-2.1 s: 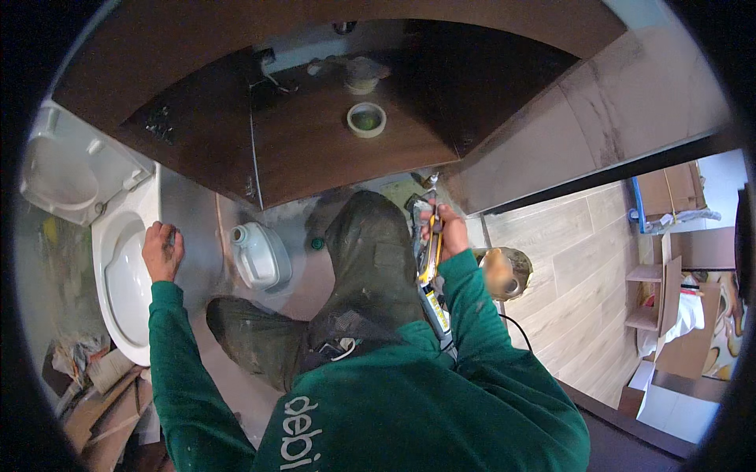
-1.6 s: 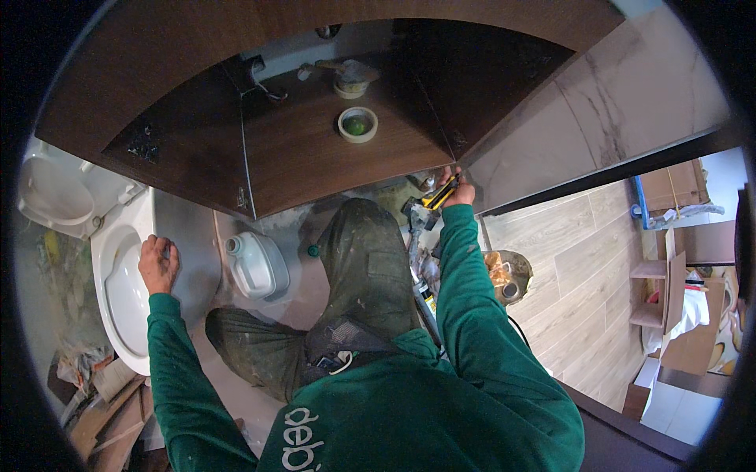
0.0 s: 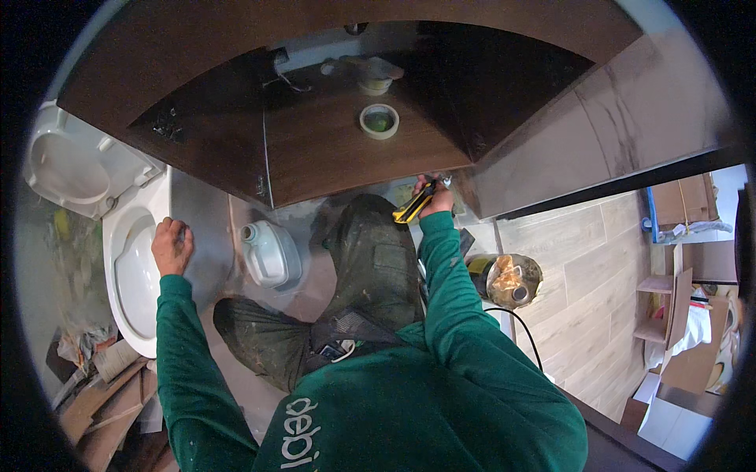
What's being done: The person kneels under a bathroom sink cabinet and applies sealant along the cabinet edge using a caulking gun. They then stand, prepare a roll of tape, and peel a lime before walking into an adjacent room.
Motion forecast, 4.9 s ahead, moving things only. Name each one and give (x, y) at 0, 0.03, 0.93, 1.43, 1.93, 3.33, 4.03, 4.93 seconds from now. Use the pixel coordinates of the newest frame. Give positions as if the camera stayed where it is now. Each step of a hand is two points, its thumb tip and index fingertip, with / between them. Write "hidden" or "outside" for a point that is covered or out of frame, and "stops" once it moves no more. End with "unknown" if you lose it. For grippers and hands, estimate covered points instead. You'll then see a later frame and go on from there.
yellow and black utility knife: (415, 204) (414, 205) (421, 212) (420, 213) (395, 208) (381, 217) (434, 229) (462, 293)
left hand: (185, 230)/(182, 229) (185, 231)/(182, 229) (186, 227)/(182, 224) (185, 227)/(181, 224) (185, 226)/(180, 222) (185, 227)/(181, 224) (192, 226)/(186, 220) (206, 234)/(200, 229)
right hand: (437, 182)/(432, 176) (438, 182)/(432, 175) (430, 176)/(424, 176) (429, 178)/(424, 176) (405, 173)/(400, 169) (384, 181)/(378, 176) (438, 194)/(428, 196) (483, 264)/(475, 258)

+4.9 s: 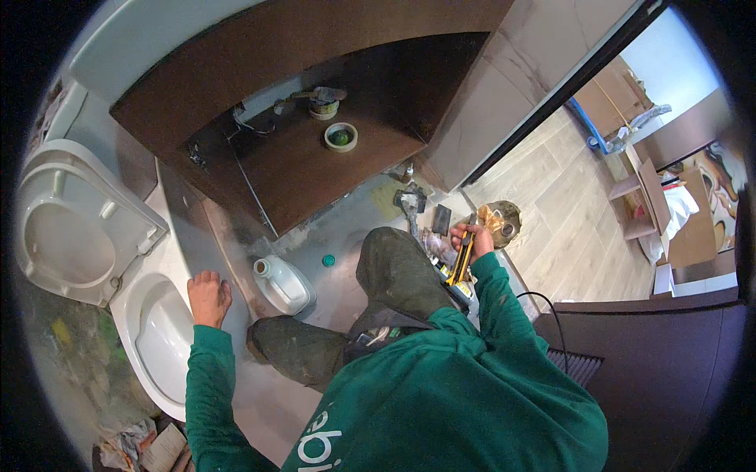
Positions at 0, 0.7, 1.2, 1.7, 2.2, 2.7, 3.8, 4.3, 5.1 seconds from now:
yellow and black utility knife: (462, 256) (425, 235) (404, 180) (443, 261) (442, 253) (442, 247) (378, 210) (386, 201) (391, 208)
left hand: (223, 284)/(216, 282) (208, 290)/(204, 292) (207, 290)/(199, 292) (219, 282)/(212, 278) (262, 281)/(253, 277) (258, 276)/(249, 272) (237, 223)/(225, 219) (238, 224)/(226, 219) (235, 226)/(227, 224)
right hand: (468, 225)/(460, 224) (425, 203)/(417, 205) (421, 159)/(414, 157) (440, 253)/(434, 253) (452, 254)/(450, 250) (433, 217)/(430, 212) (389, 184)/(384, 182) (401, 176)/(394, 174) (390, 181)/(384, 174)

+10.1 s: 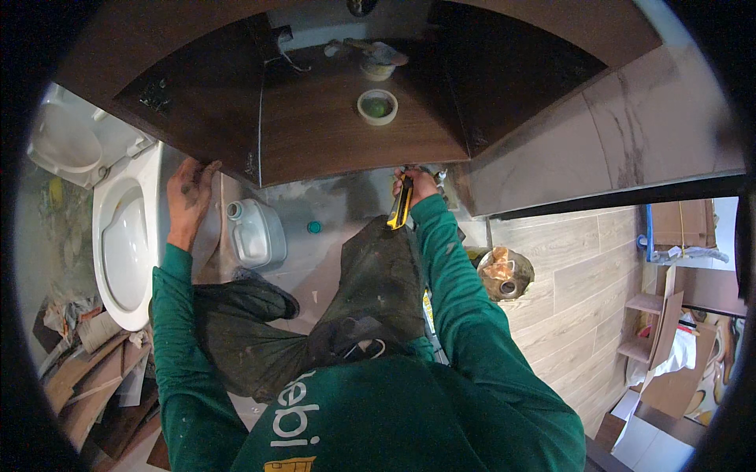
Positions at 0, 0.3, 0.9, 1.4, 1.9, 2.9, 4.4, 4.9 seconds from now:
yellow and black utility knife: (400, 203) (400, 206) (385, 207) (383, 205) (383, 208) (379, 205) (395, 226) (375, 184)
left hand: (213, 164)/(208, 160) (213, 162)/(209, 159) (206, 164)/(204, 155) (207, 162)/(207, 149) (206, 162)/(204, 152) (207, 163)/(206, 154) (230, 197)/(230, 196) (235, 197)/(225, 190)
right hand: (406, 172)/(403, 170) (406, 175)/(405, 171) (395, 174)/(393, 168) (391, 169)/(389, 164) (398, 175)/(396, 167) (394, 171)/(394, 166) (421, 201)/(416, 196) (409, 173)/(404, 166)

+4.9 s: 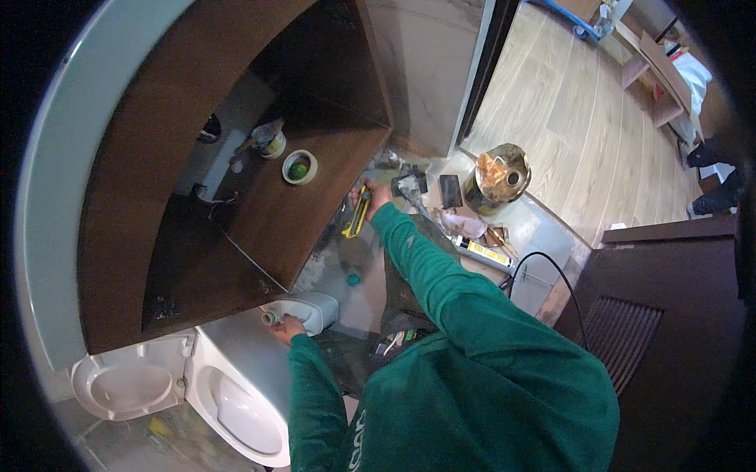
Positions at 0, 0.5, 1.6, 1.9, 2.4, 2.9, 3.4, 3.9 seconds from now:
yellow and black utility knife: (358, 212) (374, 196) (401, 175) (400, 171) (398, 189) (397, 193) (398, 193) (386, 206)
left hand: (284, 315)/(274, 317) (279, 321)/(271, 328) (301, 265)/(267, 262) (302, 265)/(267, 260) (303, 264)/(271, 262) (306, 259)/(273, 260) stops
right hand: (369, 181)/(362, 180) (384, 162)/(376, 158) (396, 143)/(393, 136) (395, 140)/(391, 133) (380, 159)/(373, 158) (383, 163)/(382, 156) (381, 164)/(381, 159) (371, 176)/(365, 172)

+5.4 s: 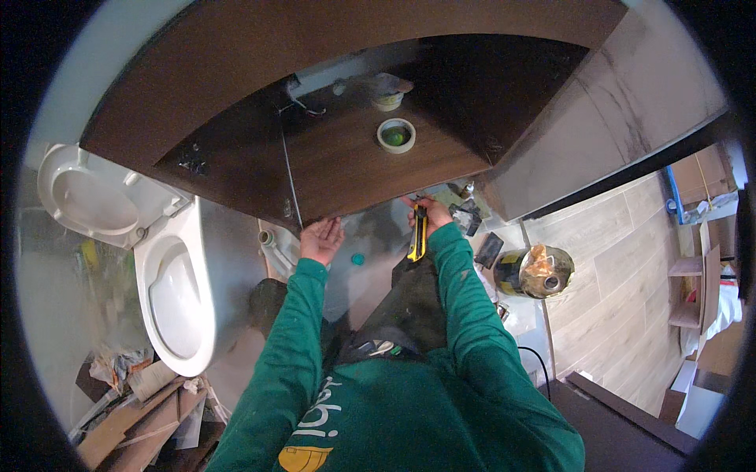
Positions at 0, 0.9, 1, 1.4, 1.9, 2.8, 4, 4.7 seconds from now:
yellow and black utility knife: (418, 234) (388, 229) (380, 229) (422, 222) (467, 225) (410, 223) (415, 236) (404, 237)
left hand: (321, 221)/(326, 219) (223, 231)/(225, 226) (218, 220)/(219, 215) (231, 216)/(228, 211) (231, 216)/(228, 214) (223, 220)/(218, 222) stops
right hand: (419, 201)/(417, 198) (409, 205)/(403, 199) (404, 206)/(398, 200) (447, 196)/(442, 195) (481, 192)/(469, 189) (435, 200)/(429, 191) (418, 203)/(418, 195) (404, 202)/(400, 197)

